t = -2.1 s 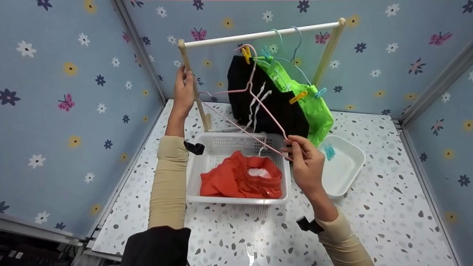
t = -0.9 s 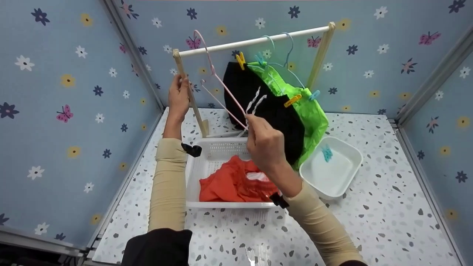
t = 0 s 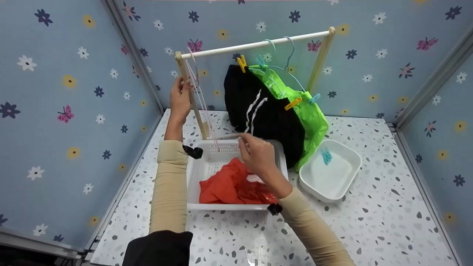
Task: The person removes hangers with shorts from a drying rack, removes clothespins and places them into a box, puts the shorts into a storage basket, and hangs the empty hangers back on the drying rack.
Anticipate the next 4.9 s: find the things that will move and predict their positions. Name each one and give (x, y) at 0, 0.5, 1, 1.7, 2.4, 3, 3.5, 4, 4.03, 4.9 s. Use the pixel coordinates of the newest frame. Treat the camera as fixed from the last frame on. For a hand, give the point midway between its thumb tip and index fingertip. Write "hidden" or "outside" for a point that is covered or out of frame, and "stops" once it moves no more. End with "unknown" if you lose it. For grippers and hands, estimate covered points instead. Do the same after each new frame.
teal wire hanger: (268, 72) (268, 72) (268, 72) (260, 80) (263, 78) (254, 87) (239, 105) (226, 115) (226, 117) (238, 141)
black shorts with white drawstring: (262, 112) (262, 112) (262, 112) (256, 114) (262, 119) (254, 134) (242, 148) (233, 153) (233, 154) (235, 169)
yellow clothespin: (293, 103) (293, 103) (293, 103) (293, 100) (314, 97) (314, 105) (298, 112) (281, 121) (281, 122) (279, 147)
yellow clothespin: (242, 64) (242, 64) (242, 64) (230, 72) (220, 70) (205, 82) (186, 108) (176, 117) (176, 119) (193, 142)
left hand: (184, 76) (185, 76) (185, 76) (184, 76) (185, 76) (178, 94) (162, 108) (162, 121) (161, 123) (178, 146)
right hand: (235, 134) (283, 112) (281, 106) (282, 104) (298, 102) (297, 111) (284, 120) (269, 128) (269, 129) (268, 148)

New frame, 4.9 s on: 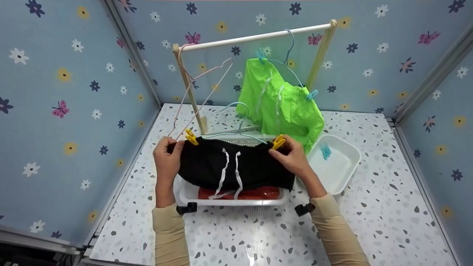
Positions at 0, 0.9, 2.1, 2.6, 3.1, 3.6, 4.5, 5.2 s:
teal wire hanger: (237, 136) (249, 142) (249, 145) (250, 146) (249, 146) (252, 146) (254, 144) (261, 143)
black shorts with white drawstring: (234, 165) (239, 169) (240, 171) (240, 172) (241, 171) (242, 171) (244, 170) (247, 170)
yellow clothespin: (279, 143) (285, 153) (312, 156) (332, 148) (331, 143) (331, 144) (334, 153) (334, 153)
yellow clothespin: (191, 137) (206, 140) (205, 145) (206, 146) (207, 146) (209, 145) (212, 142) (221, 141)
left hand: (177, 141) (189, 142) (189, 149) (189, 150) (191, 149) (192, 148) (194, 147) (201, 146)
right hand: (267, 144) (283, 149) (315, 155) (331, 140) (327, 135) (325, 137) (344, 124) (335, 119)

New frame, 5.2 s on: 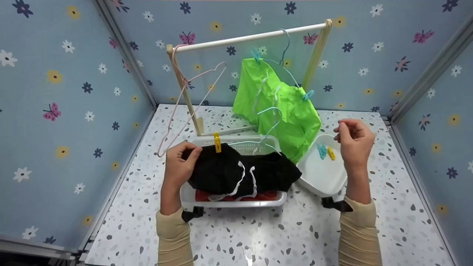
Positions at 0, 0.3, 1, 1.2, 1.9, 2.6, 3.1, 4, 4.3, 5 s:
teal wire hanger: (258, 145) (270, 146) (289, 150) (289, 152) (293, 147) (280, 153) (278, 154) stops
black shorts with white drawstring: (243, 171) (247, 171) (249, 174) (249, 176) (249, 175) (252, 175) stops
yellow clothespin: (217, 143) (228, 143) (247, 149) (248, 151) (255, 148) (299, 159) (324, 166) (331, 147) (328, 144) (328, 151)
left hand: (196, 148) (205, 148) (223, 153) (224, 154) (221, 155) (217, 154) (214, 155) stops
right hand: (332, 119) (288, 132) (242, 143) (242, 147) (254, 142) (297, 153) (321, 156) (326, 139) stops

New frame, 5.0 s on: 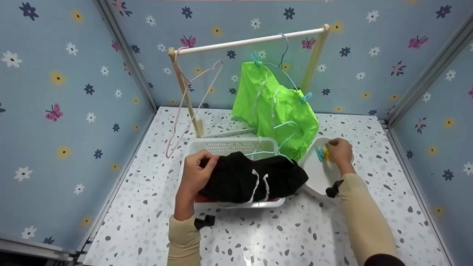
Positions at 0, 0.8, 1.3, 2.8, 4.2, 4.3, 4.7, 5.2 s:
teal wire hanger: (275, 154) (275, 155) (273, 155) (235, 148) (218, 151) (216, 149) (222, 146) (229, 136)
black shorts with white drawstring: (252, 177) (252, 178) (252, 179) (235, 176) (233, 174) (233, 174) (231, 175) (230, 169)
left hand: (212, 158) (213, 163) (211, 164) (209, 155) (195, 155) (194, 154) (197, 152) (202, 145)
right hand: (323, 140) (329, 123) (302, 151) (262, 148) (285, 149) (285, 150) (272, 159) (249, 154)

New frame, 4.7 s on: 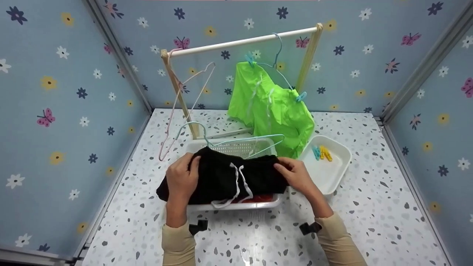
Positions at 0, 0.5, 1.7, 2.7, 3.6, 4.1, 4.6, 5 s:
teal wire hanger: (218, 148) (224, 137) (259, 138) (285, 151) (292, 149) (297, 146) stops
black shorts with white drawstring: (228, 177) (226, 170) (231, 164) (247, 167) (241, 169) (235, 167) stops
left hand: (192, 154) (198, 147) (230, 133) (251, 138) (229, 136) (212, 136) (208, 142) (215, 151)
right hand: (269, 159) (245, 155) (261, 172) (328, 153) (338, 154) (342, 157) stops

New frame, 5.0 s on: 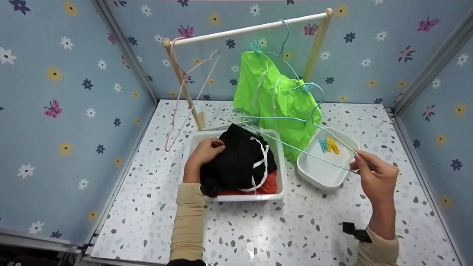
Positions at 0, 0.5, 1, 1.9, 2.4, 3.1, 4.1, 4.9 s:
teal wire hanger: (305, 136) (302, 129) (286, 119) (262, 112) (252, 97) (231, 84) (204, 93) (204, 94)
left hand: (219, 142) (217, 145) (216, 136) (167, 84) (178, 68) stops
right hand: (349, 152) (343, 150) (317, 147) (285, 141) (272, 125) (248, 110) (220, 119) (283, 102)

